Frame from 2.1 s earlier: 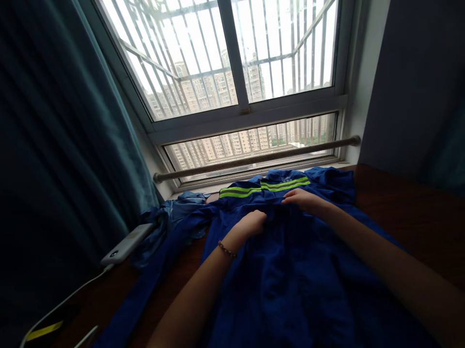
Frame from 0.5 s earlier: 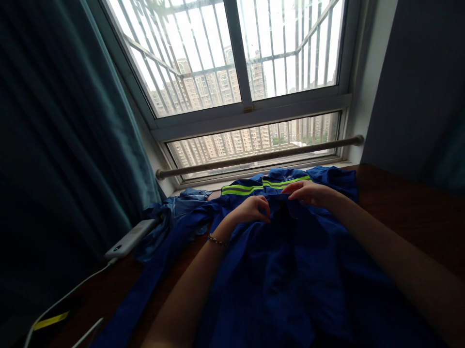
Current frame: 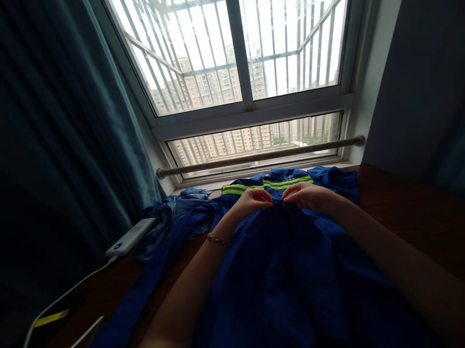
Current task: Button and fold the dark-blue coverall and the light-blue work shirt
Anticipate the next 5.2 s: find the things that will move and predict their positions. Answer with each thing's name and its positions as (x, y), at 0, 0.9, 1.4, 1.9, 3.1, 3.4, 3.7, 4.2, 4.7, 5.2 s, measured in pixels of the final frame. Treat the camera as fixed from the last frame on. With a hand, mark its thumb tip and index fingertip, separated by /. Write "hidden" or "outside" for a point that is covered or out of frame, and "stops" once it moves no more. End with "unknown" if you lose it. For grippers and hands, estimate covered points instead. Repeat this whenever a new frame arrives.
left hand: (274, 205)/(273, 203) (280, 204)/(279, 203) (279, 197)/(278, 202) (279, 198)/(270, 196) (279, 205)/(272, 193) (279, 212)/(275, 198) (283, 210)/(277, 198) (278, 202)/(274, 195) (279, 235)/(276, 217) (282, 223)/(276, 208)
right hand: (285, 202)/(284, 198) (282, 195)/(284, 191) (280, 202)/(277, 197) (279, 198)/(281, 193) (278, 198)/(283, 198) (277, 200)/(287, 196) (279, 198)/(284, 193) (277, 211)/(281, 204) (293, 214)/(289, 215) (316, 227)/(308, 225)

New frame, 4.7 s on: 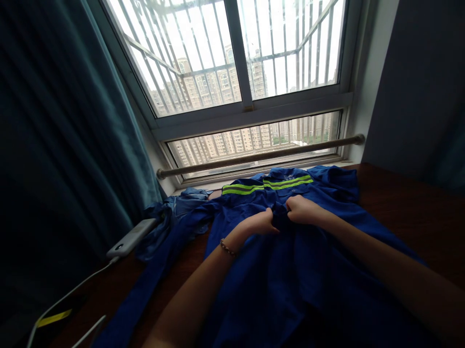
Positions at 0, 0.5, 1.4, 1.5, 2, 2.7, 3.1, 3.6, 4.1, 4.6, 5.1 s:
dark-blue coverall with neon stripes: (289, 251) (293, 256) (294, 256) (293, 256) (293, 262) stops
left hand: (279, 234)/(276, 216) (282, 222)/(276, 207) (284, 240)/(280, 240) (281, 238)/(277, 239) (281, 237)/(277, 240) (280, 235)/(275, 239) (281, 236)/(276, 239) (280, 237)/(276, 240) (292, 243)/(286, 244) (300, 256)/(296, 251) (297, 252)/(292, 247)
right hand: (293, 214)/(289, 214) (315, 226)/(308, 224) (311, 239)/(302, 234) (312, 240)/(304, 235) (307, 286)/(298, 259) (315, 245)/(317, 242) (305, 230)/(303, 230) (307, 231)/(299, 224) (310, 244)/(294, 220) (310, 240)/(301, 242) (294, 239)/(294, 247)

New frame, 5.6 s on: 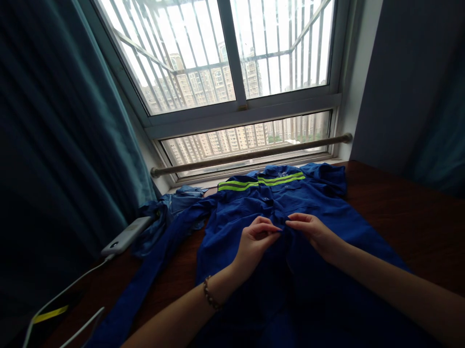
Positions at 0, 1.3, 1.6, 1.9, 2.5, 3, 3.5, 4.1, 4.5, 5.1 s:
left hand: (282, 235)/(281, 233) (275, 227)/(276, 228) (276, 229)/(277, 229) (278, 232)/(279, 232) (280, 234)/(280, 234) (283, 239)/(281, 239) (280, 234)/(277, 238) (278, 234)/(270, 235) stops
right hand: (287, 225)/(287, 221) (286, 226)/(284, 225) (285, 228)/(283, 226) (283, 233)/(279, 230) (281, 235)/(282, 233) (281, 235)/(282, 235) (282, 239)/(280, 240) (280, 237)/(279, 238) stops

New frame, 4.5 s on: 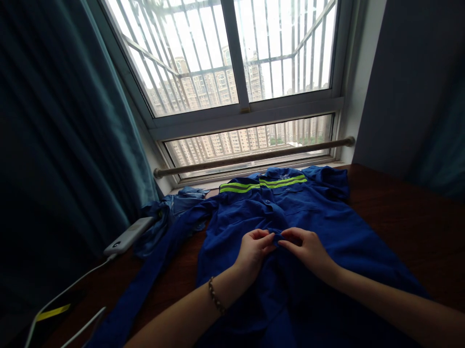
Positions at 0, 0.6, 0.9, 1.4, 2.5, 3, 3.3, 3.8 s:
left hand: (277, 234)/(269, 236) (280, 234)/(272, 235) (278, 233)/(273, 244) (282, 237)/(277, 251) (285, 239)/(282, 252) (285, 246)/(287, 243) (282, 248)/(280, 249) (282, 240)/(277, 244)
right hand: (279, 242)/(279, 238) (281, 241)/(277, 241) (283, 240)/(280, 240) (283, 237)/(284, 248) (282, 238)/(282, 241) (283, 237)/(284, 237) (281, 241)/(282, 242) (283, 233)/(282, 232)

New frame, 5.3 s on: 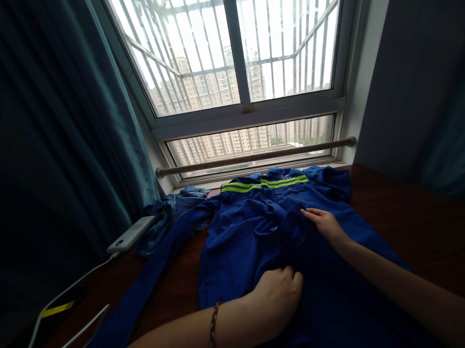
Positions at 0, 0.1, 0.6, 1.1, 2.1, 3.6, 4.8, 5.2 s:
left hand: (292, 297)/(295, 292) (290, 290)/(293, 286) (291, 276)/(295, 279) (268, 226)/(266, 219) (268, 220)/(272, 219) (289, 243)/(285, 237) (290, 246)/(280, 240) (287, 251)/(283, 246)
right hand: (300, 213)/(300, 212) (300, 214)/(300, 212) (300, 212)/(301, 211) (301, 210)/(303, 211) (296, 220)/(299, 214) (292, 227)/(294, 226) (292, 228)/(292, 238) (286, 249)/(286, 242)

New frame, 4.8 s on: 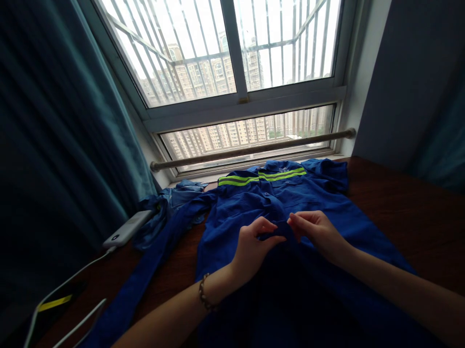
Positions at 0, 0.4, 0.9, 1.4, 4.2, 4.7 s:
dark-blue coverall with neon stripes: (286, 248) (286, 250) (286, 249) (288, 249) (287, 271) (287, 271)
left hand: (286, 238)/(276, 233) (284, 243)/(280, 238) (281, 240)/(285, 236) (284, 252)/(286, 256) unknown
right hand: (289, 221)/(288, 230) (282, 241)/(282, 235) (285, 235)/(285, 230) (287, 240)/(289, 231) unknown

